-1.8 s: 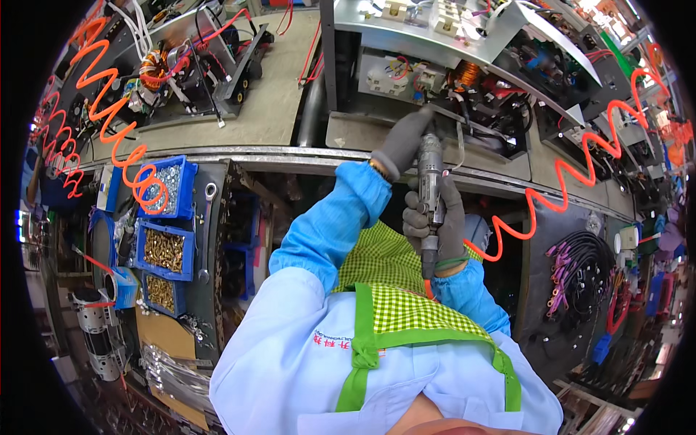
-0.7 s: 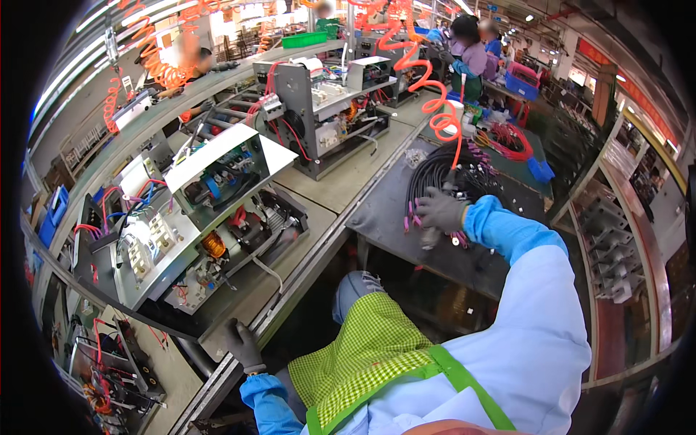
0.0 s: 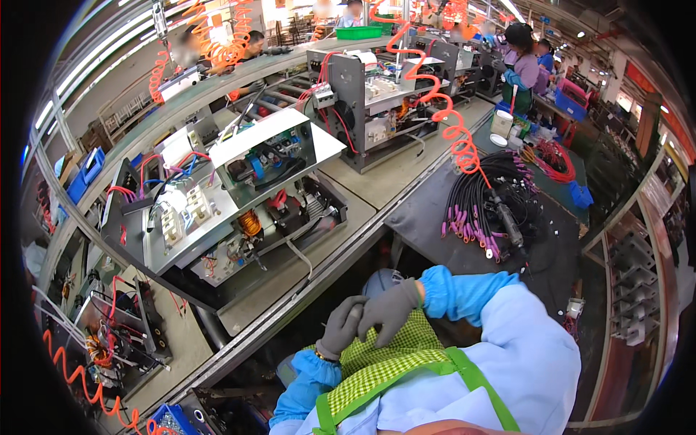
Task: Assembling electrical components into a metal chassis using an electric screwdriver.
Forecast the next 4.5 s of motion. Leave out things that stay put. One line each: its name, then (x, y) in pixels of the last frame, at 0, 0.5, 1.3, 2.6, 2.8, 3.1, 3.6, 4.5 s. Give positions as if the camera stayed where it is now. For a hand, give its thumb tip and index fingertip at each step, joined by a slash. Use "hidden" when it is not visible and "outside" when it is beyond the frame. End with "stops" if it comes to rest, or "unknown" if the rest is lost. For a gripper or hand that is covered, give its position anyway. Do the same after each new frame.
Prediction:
left hand: (354, 308)/(358, 299) (327, 333)/(331, 332) (322, 328)/(331, 325) (316, 326)/(325, 327) (316, 327)/(325, 328) (319, 328)/(329, 327) (321, 330)/(333, 333) (323, 327)/(331, 327)
right hand: (383, 345)/(368, 338) (346, 354)/(337, 357) (332, 350)/(329, 352) (324, 355)/(323, 353) (324, 357)/(323, 355) (327, 357)/(325, 356) (328, 358)/(327, 358) (333, 355)/(331, 357)

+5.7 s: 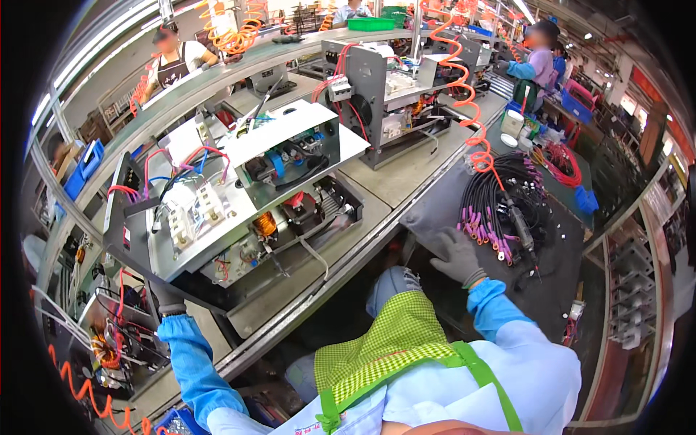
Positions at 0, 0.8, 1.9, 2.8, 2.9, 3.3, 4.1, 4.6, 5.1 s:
metal chassis with white top shelf: (239, 201) (232, 194) (358, 116) stops
metal chassis with copper coil and fan: (114, 337) (114, 337) (114, 337) (131, 334) (138, 322) (181, 284) (214, 249) (205, 252) (205, 252)
beige pallet board: (304, 266) (297, 266) (412, 168) stops
beige pallet board: (147, 364) (147, 364) (147, 364) (193, 331) (202, 323) (237, 311) (273, 281) (275, 287) (275, 287)
left hand: (155, 265)/(160, 253) (180, 274)/(189, 259) (339, 203)/(334, 185) (198, 326)/(181, 330) (217, 311)/(200, 313) (270, 300)/(251, 292) (258, 329)/(247, 324) (264, 331)/(251, 326) (263, 323)/(246, 317)
right hand: (435, 262)/(440, 235) (427, 281)/(429, 257) (439, 268)/(441, 248) (328, 305)/(315, 297) (309, 297)/(295, 286) (262, 261)/(250, 238) (285, 186)/(265, 172) (245, 131)/(239, 128) (260, 177)/(259, 181)

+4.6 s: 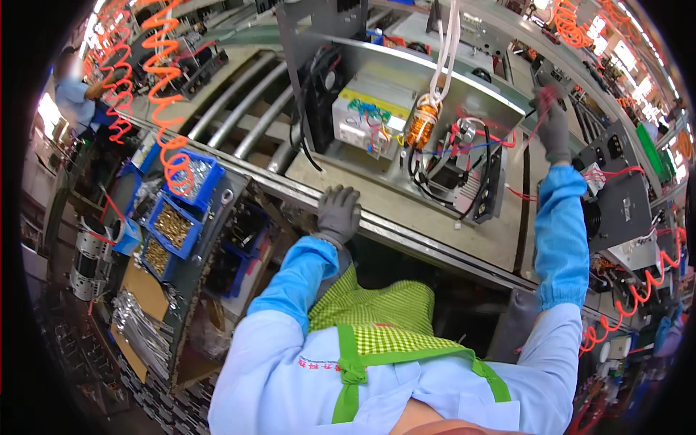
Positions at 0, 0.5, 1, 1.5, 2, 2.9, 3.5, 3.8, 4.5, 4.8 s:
bundle of black and grey cables: (424, 185) (424, 185) (424, 171) (410, 212) (361, 192) (398, 216) stops
thin blue wire: (468, 147) (468, 147) (468, 147) (468, 147) (468, 147) (468, 147) (468, 147) (468, 147) (564, 140) (516, 100)
left hand: (359, 208)/(358, 194) (368, 205)/(365, 186) (437, 183)/(442, 177) (424, 174)/(427, 177) (390, 165)/(390, 167) (487, 144)/(506, 137) (505, 132)/(498, 135) (428, 201)/(439, 189) (419, 205)/(440, 194) (414, 228)/(445, 218)
right hand: (537, 101)/(535, 94) (512, 141)/(506, 141) (449, 160)/(449, 152) (452, 168)/(448, 166) (403, 219)/(404, 212) (431, 198)/(432, 188) (486, 191)/(487, 190) (491, 149)/(484, 150) (542, 140)/(540, 136) (516, 110)/(517, 106)

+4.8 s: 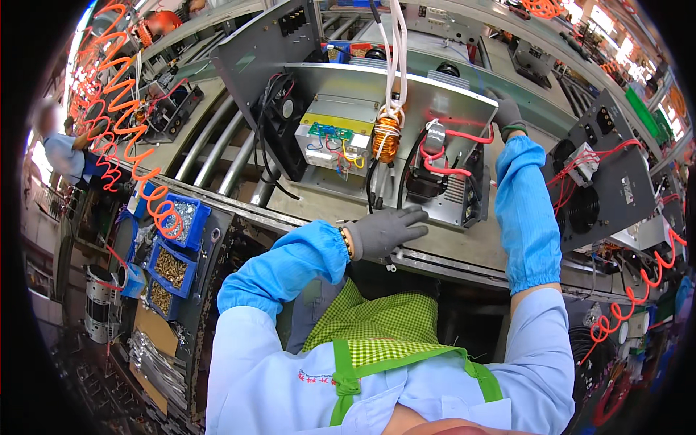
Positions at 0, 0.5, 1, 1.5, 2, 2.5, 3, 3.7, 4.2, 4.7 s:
red-handled brush: (103, 284) (103, 284) (103, 284) (103, 284) (103, 284) (103, 284) (83, 288) (106, 292) (127, 280) (121, 296)
thin blue wire: (478, 87) (424, 64) (424, 64) hidden hidden hidden hidden hidden hidden hidden
left hand: (393, 244)/(422, 229) (459, 196)/(478, 175) (457, 156)/(449, 150) (467, 175)/(470, 145) (177, 287)/(165, 280) (119, 280)/(119, 285) (92, 295)/(89, 292) (113, 284)/(113, 285) (120, 287)/(120, 286) (119, 305)/(116, 302)
right hand: (483, 97)/(484, 92) (448, 172)/(449, 160) (447, 165)/(451, 163) (477, 169)/(488, 161) (483, 178)/(481, 171) (496, 178)/(502, 173) (498, 190)/(500, 176) (500, 189)/(500, 175) (522, 173)/(514, 170) (523, 175)/(525, 164)

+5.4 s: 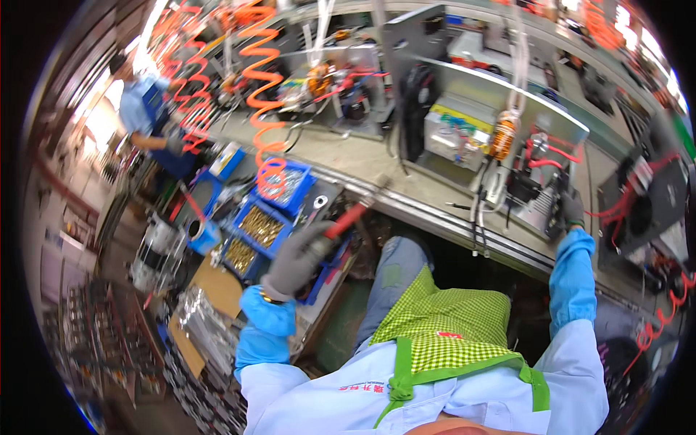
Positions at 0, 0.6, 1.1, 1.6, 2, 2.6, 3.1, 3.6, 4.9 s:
red-handled brush: (346, 221) (535, 244) (541, 235) (540, 237) (545, 236) (489, 259) (164, 250) (169, 229) (178, 234)
left hand: (326, 244)/(332, 227) (532, 251)/(532, 250) (540, 234)/(542, 236) (537, 237)/(537, 236) (538, 233)/(541, 236) (481, 269)/(483, 267) (170, 247)/(169, 245) (174, 229)/(171, 229) (289, 191)/(287, 190)
right hand: (565, 191)/(568, 190) (565, 198)/(568, 195) (563, 199)/(567, 191) (563, 196)/(567, 190) (561, 196)/(567, 192) (562, 201)/(563, 198) (568, 234)/(572, 228) (470, 263)/(469, 247) (326, 248)/(326, 249)

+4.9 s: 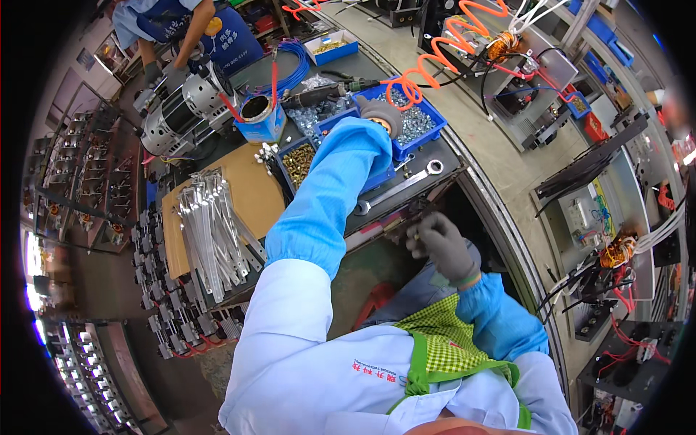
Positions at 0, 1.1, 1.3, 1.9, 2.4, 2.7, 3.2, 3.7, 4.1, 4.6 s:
thin black wire with white connector: hidden hidden (276, 195) (370, 181) (585, 272) (595, 318) (603, 306) (611, 321) (609, 304) (607, 293)
left hand: (391, 126)/(388, 121) (278, 178)/(270, 179) (275, 178)/(269, 183) (359, 146)/(372, 158) (580, 298)/(576, 295) (588, 338)/(587, 334) (602, 333)/(600, 330) (611, 327)/(605, 325) (614, 317)/(608, 318) (608, 316)/(606, 313)
right hand: (423, 231)/(420, 230) (469, 291)/(460, 275) (478, 295)/(471, 282) (477, 303)/(475, 289) (566, 318)/(555, 313) (581, 354)/(585, 336) (600, 348)/(606, 323) (609, 337)/(614, 332) (607, 327)/(612, 321) (606, 320)/(603, 310)

